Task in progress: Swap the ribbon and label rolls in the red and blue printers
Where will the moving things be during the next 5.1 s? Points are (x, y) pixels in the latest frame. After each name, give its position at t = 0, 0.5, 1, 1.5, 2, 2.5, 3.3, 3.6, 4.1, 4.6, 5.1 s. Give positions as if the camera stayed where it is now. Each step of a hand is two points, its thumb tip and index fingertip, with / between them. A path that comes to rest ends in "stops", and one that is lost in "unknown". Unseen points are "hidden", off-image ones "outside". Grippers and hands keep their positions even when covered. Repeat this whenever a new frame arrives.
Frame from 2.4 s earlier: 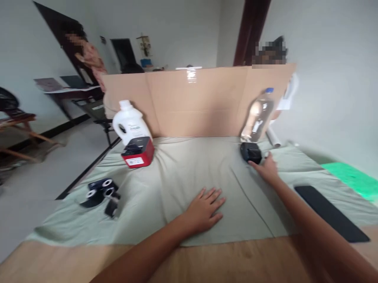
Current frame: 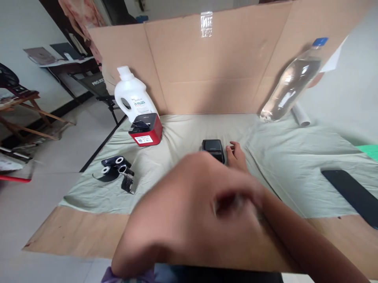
black ribbon roll with long tail: hidden hidden hidden hidden hidden (211, 148) (209, 140) (156, 155) (147, 160) stops
left hand: (206, 171)/(207, 176) (203, 151)/(202, 154) (201, 152)/(200, 153) (201, 152)/(199, 153) (201, 151)/(204, 151) (200, 145)/(201, 138) (204, 141)/(203, 136) (158, 146)/(151, 147) (129, 147)/(122, 147) (105, 172)/(103, 168) (108, 173)/(104, 166)
right hand: (227, 147)/(228, 143) (224, 147)/(220, 144) stops

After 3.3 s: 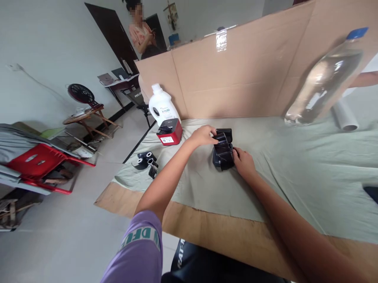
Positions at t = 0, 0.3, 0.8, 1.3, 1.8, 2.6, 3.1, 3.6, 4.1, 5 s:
black ribbon roll with long tail: (221, 142) (175, 152) (169, 157) stops
black roll with white core: (153, 164) (153, 164) (153, 164) (153, 164) (153, 164) (169, 154) (224, 143) (222, 148) (226, 148) hidden
left hand: (215, 143)/(215, 139) (176, 145)/(171, 145) (156, 145)/(152, 144) (140, 162)/(139, 159) (142, 163)/(139, 157) (171, 154)/(171, 138) (225, 144)/(228, 140) (225, 148)/(225, 146) (224, 158)/(225, 147) (221, 156)/(224, 152)

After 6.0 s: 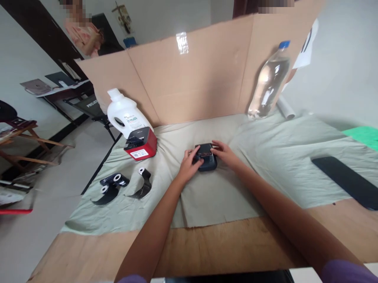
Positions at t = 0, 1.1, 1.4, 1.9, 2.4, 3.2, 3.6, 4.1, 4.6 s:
red and black printer: (141, 144) (141, 144) (141, 144) (142, 142) (145, 138) (208, 155) stops
small dark blue printer: (206, 157) (254, 132) (262, 128) stops
left hand: (203, 161)/(199, 147) (267, 141)/(256, 121) (225, 135)/(216, 121) (134, 145)/(124, 145) (139, 141)/(133, 140) (200, 168)/(195, 161) (200, 168)/(194, 161) (188, 161)/(194, 164) (189, 160)/(194, 165)

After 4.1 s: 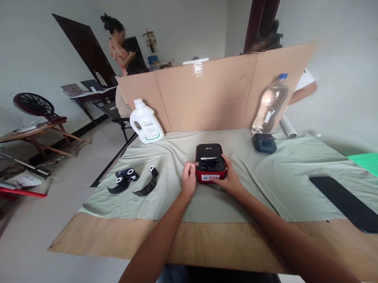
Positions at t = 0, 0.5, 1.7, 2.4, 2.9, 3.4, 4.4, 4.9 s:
black ribbon roll with long tail: (154, 171) (154, 171) (154, 171) (154, 171) (154, 171) (153, 170) (202, 148) (207, 157)
black ribbon roll with short tail: hidden hidden hidden (164, 142) (159, 158) stops
right hand: (211, 178)/(221, 155) (210, 177)/(222, 154) (203, 158)/(207, 158) (153, 143)/(157, 145) (153, 157)/(155, 155) (154, 164)/(146, 165) (203, 150)/(198, 147) (210, 156)/(204, 154)

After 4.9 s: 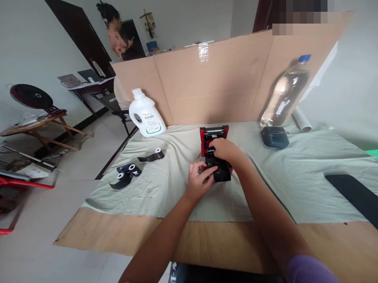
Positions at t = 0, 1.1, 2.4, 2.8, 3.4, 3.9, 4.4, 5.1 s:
red and black printer: (216, 157) (217, 158) (218, 157) (217, 158) (217, 157) (218, 157) (218, 158) (207, 154)
black ribbon roll with short tail: (159, 153) (159, 153) (159, 153) (160, 154) (155, 155) (151, 157) (151, 162) (147, 169)
left hand: (210, 172)/(216, 167) (207, 170)/(216, 165) (201, 165)/(199, 152) (158, 154)/(158, 151) (156, 157)/(154, 152) (152, 158)/(149, 154) (153, 161)/(151, 158) (194, 156)/(198, 149)
right hand: (216, 151)/(209, 148) (231, 153)/(228, 140) (233, 152)/(228, 147) (232, 152)/(228, 147) (232, 152)/(228, 147) (232, 152)/(228, 147) (232, 152)/(228, 147) (209, 168)/(213, 145)

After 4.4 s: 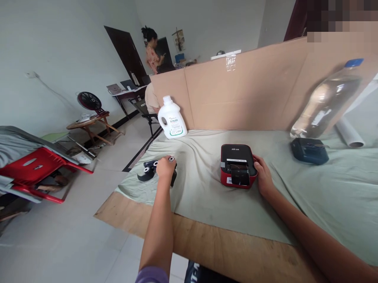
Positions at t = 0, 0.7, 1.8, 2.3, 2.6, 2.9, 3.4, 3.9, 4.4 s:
red and black printer: (238, 165) (226, 160) (177, 141) stops
small dark blue printer: (309, 151) (309, 151) (305, 150) (305, 149) (290, 155) (240, 160) (237, 162) stops
left hand: (174, 161)/(172, 158) (214, 160)/(218, 154) (239, 198)/(242, 187) (255, 217)/(259, 198) (255, 216)/(259, 197) (251, 216)/(258, 202) (228, 184)/(233, 183) (229, 156)/(228, 154) (230, 159)/(229, 160)
right hand: (255, 161)/(250, 156) (228, 174)/(234, 151) (292, 157)/(315, 146) (295, 152)/(329, 148) (279, 159)/(302, 157) (234, 166)/(250, 162) (230, 171)/(250, 157) stops

